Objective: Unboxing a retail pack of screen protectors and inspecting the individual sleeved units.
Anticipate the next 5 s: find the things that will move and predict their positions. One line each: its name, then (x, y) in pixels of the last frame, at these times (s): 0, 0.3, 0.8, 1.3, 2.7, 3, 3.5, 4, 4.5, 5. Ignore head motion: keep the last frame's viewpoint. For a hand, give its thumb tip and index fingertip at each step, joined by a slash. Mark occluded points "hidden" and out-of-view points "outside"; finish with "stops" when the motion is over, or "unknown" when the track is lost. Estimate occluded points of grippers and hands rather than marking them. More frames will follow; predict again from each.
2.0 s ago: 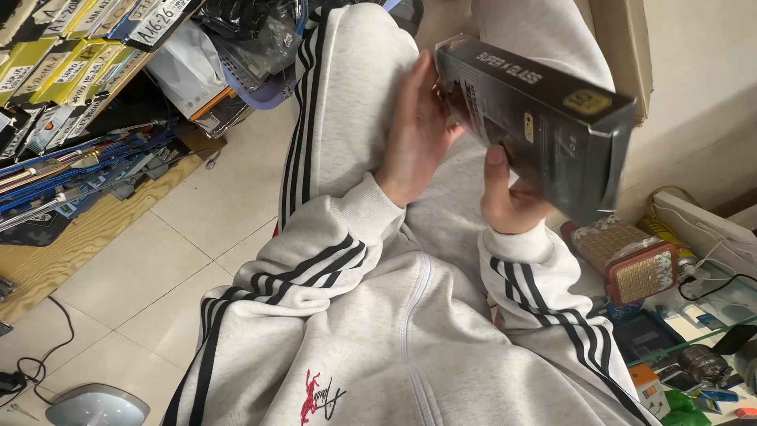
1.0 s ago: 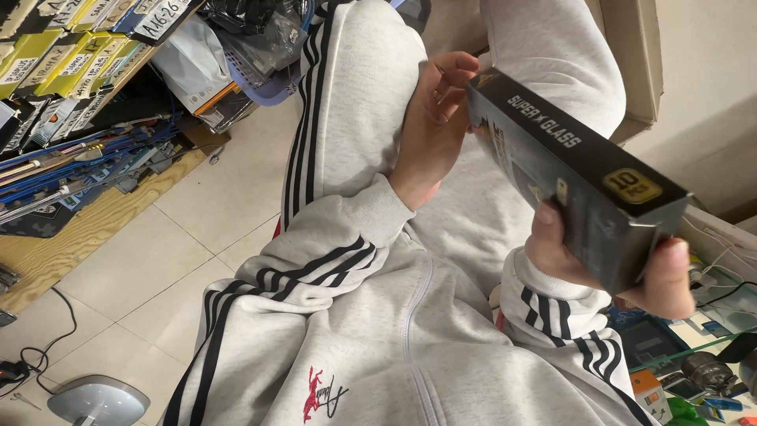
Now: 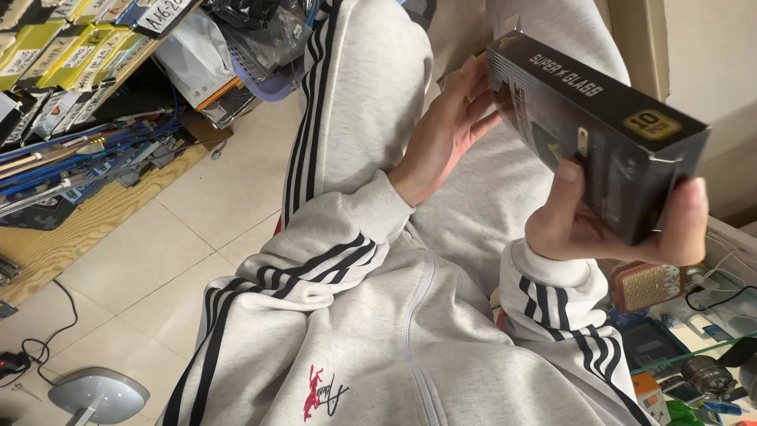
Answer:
black Super X Glass retail box: (591, 133) (544, 122) (534, 175) (627, 263) (694, 134) (660, 124) (611, 111) hidden hidden hidden
stack of white-sleeved screen protectors: hidden hidden hidden hidden (507, 181) (510, 190) (503, 195) (518, 189) (563, 158) (535, 83)
left hand: (465, 72)/(503, 53) (427, 61)/(495, 51) (473, 85)/(507, 94) (477, 75)/(555, 90) (482, 89)/(487, 115) (473, 96)/(487, 129) (479, 99)/(482, 125) (472, 96)/(484, 130) (485, 106)/(513, 99) (536, 124)/(527, 57)
right hand: (588, 164)/(692, 193) (550, 140)/(655, 135) (486, 235)/(645, 125) (540, 252)/(687, 177) (756, 161)/(737, 117) (629, 141)/(611, 125) (627, 130)/(618, 116) (698, 92)/(689, 79) (504, 178)/(576, 81) (498, 128)/(531, 79)

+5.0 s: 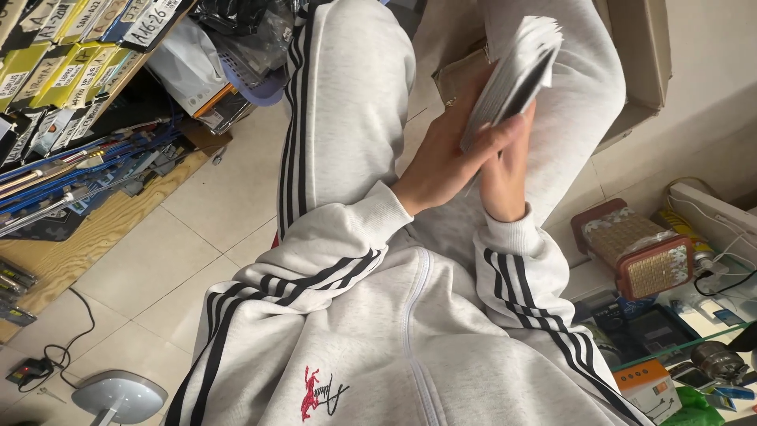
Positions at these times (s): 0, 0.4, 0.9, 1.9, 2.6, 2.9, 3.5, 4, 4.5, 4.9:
stack of white-sleeved screen protectors: (512, 89) (484, 104) (492, 111) (504, 140) (518, 142) (533, 104) (476, 114) (492, 137) (492, 156) (493, 155)
single translucent white sleeve: hidden hidden hidden hidden hidden hidden (477, 119) (493, 141) (495, 159) (497, 160)
left hand: (508, 132)/(502, 64) (460, 97)/(472, 67) (444, 91)/(458, 71) (486, 128)/(492, 113) (462, 112)/(498, 106) (401, 87)/(450, 62) (457, 117)/(507, 87) (485, 137)/(512, 122) (499, 158)/(506, 154) (502, 159)/(503, 158)
right hand: (482, 133)/(512, 84) (484, 136)/(521, 81) (514, 124)/(545, 77) (555, 124)/(565, 108) (564, 125)/(574, 104) (584, 128)/(586, 92) (483, 179)/(486, 136) (565, 138)/(611, 83) (530, 130)/(551, 109) (545, 124)/(562, 117)

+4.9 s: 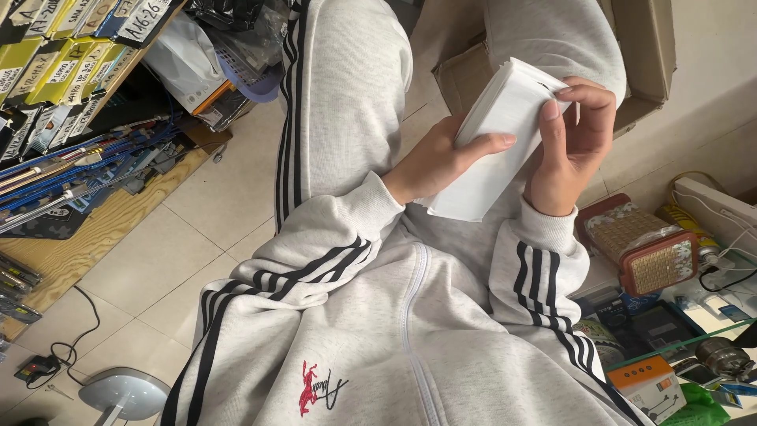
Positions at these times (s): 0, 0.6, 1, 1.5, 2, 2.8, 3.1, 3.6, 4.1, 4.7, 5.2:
stack of white-sleeved screen protectors: (494, 140) (492, 140) (489, 138) (490, 136) (489, 140) (492, 166) (486, 216) (474, 265) (452, 298) (443, 263) (411, 226)
single translucent white sleeve: (498, 144) (496, 143) (494, 143) (493, 141) (493, 144) (497, 170) (489, 225) (474, 275) (455, 308) (446, 271) (418, 235)
left hand: (503, 142)/(505, 144) (501, 143)/(503, 142) (499, 140)/(502, 138) (499, 139)/(499, 136) (516, 143)/(497, 138) (515, 166)/(508, 145) (512, 233)/(512, 197) (491, 298)/(499, 241) (446, 334)/(471, 269) (447, 290)/(461, 242) (416, 237)/(418, 195)
right hand: (546, 107)/(563, 100) (545, 110)/(564, 104) (543, 108)/(564, 106) (543, 107)/(563, 102) (544, 95)/(563, 103) (549, 109)/(570, 113) (543, 171)/(570, 169) (531, 215)/(568, 198) (536, 262)/(564, 261) (500, 224)/(522, 202) (445, 199)/(457, 170)

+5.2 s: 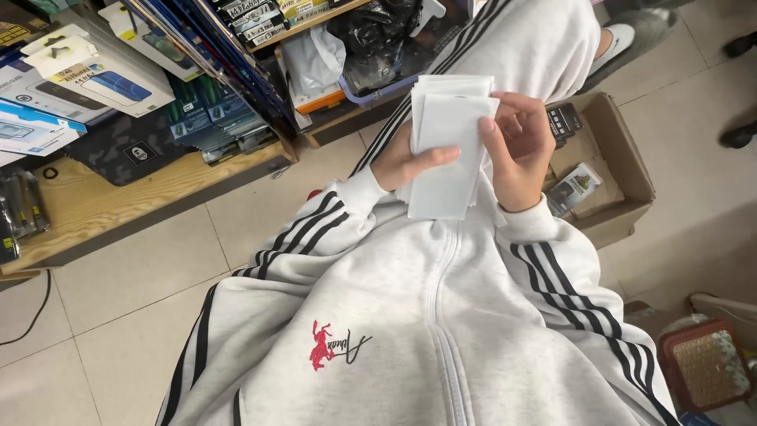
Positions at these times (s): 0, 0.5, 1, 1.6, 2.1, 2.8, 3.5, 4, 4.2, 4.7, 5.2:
stack of white-sleeved screen protectors: (450, 148) (448, 157) (430, 159) (442, 171) (439, 177) (439, 176) (441, 181) (441, 183) stops
single translucent white sleeve: (453, 157) (456, 162) (479, 161) (505, 153) (485, 158) (460, 143) (463, 156) (471, 149) (477, 148) (484, 152) (479, 136)
black screen protector with gold gorilla logo: hidden (457, 162) (479, 161) (505, 153) (485, 158) (462, 142) (466, 154) (478, 137) (503, 109) (574, 90) (597, 118)
left hand: (452, 157)/(460, 126) (441, 139)/(459, 95) (452, 126)/(438, 67) (461, 131)/(482, 124) (472, 167)/(476, 160) (455, 146)/(462, 132) (457, 158)/(463, 139) (460, 157)/(469, 139) (464, 155)/(467, 143) (467, 157)/(457, 157) (459, 140)/(467, 128)
right hand: (484, 116)/(496, 97) (502, 116)/(511, 118) (535, 118)/(545, 111) (565, 123)/(571, 115) (543, 116)/(550, 91) (511, 99)/(504, 109) (490, 122)/(503, 100) (509, 86)/(518, 79) (556, 60)/(552, 66) (623, 78)/(615, 68) (662, 112)/(651, 85)

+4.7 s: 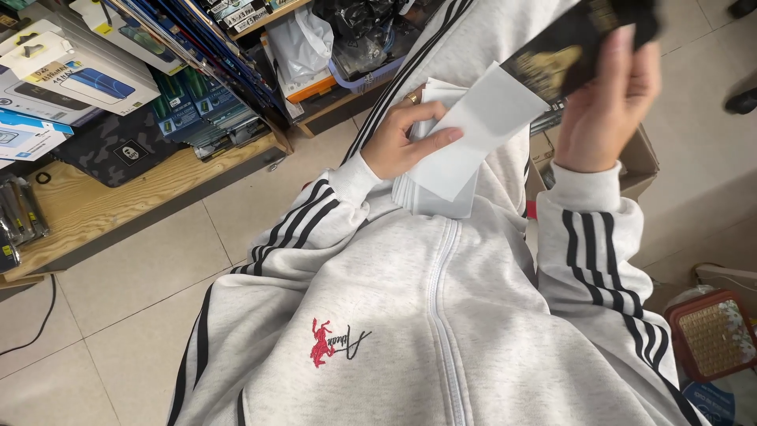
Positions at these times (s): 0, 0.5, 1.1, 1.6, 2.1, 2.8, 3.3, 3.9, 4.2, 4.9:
single translucent white sleeve: (475, 130) (469, 114) (454, 126) (448, 123) stops
black screen protector with gold gorilla logo: (568, 57) (594, 84) (486, 92) (484, 84) stops
left hand: (458, 137)/(448, 138) (449, 119)/(457, 107) (461, 148)/(460, 128) (459, 144)/(460, 119) (458, 144)/(459, 124) (460, 145)/(460, 122) (459, 146)/(459, 121) (458, 145)/(458, 123) stops
right hand: (620, 39)/(612, 29) (664, 72)/(651, 42) (515, 67)/(520, 57) (475, 119)/(471, 70) (509, 92)/(523, 36) (492, 88)/(471, 51) (481, 109)/(460, 72) (495, 121)/(473, 88) (505, 99)/(504, 43) (519, 85)/(539, 18)

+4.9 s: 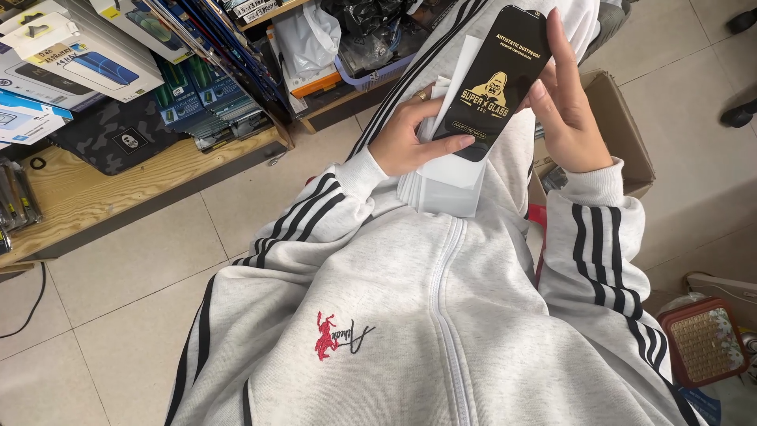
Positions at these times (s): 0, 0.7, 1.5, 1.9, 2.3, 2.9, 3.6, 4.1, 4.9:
black screen protector with gold gorilla logo: (494, 83) (496, 84) (494, 82) (494, 82) (495, 83) (500, 95) (498, 92) (501, 97) (496, 99)
left hand: (468, 145)/(466, 126) (467, 145)/(467, 125) (468, 144)/(467, 124) (467, 144)/(465, 125) (467, 144)/(466, 126) (463, 130)/(467, 124) (464, 131)/(468, 125) (464, 132)/(469, 118) (466, 173)/(468, 122)
right hand: (531, 86)/(555, 19) (518, 114)/(522, 51) (540, 89)/(565, 22) (513, 151)/(491, 137) (522, 140)/(508, 93) (503, 194)/(468, 162) (535, 111)/(536, 56) (499, 172)/(472, 123) (501, 138)/(498, 72)

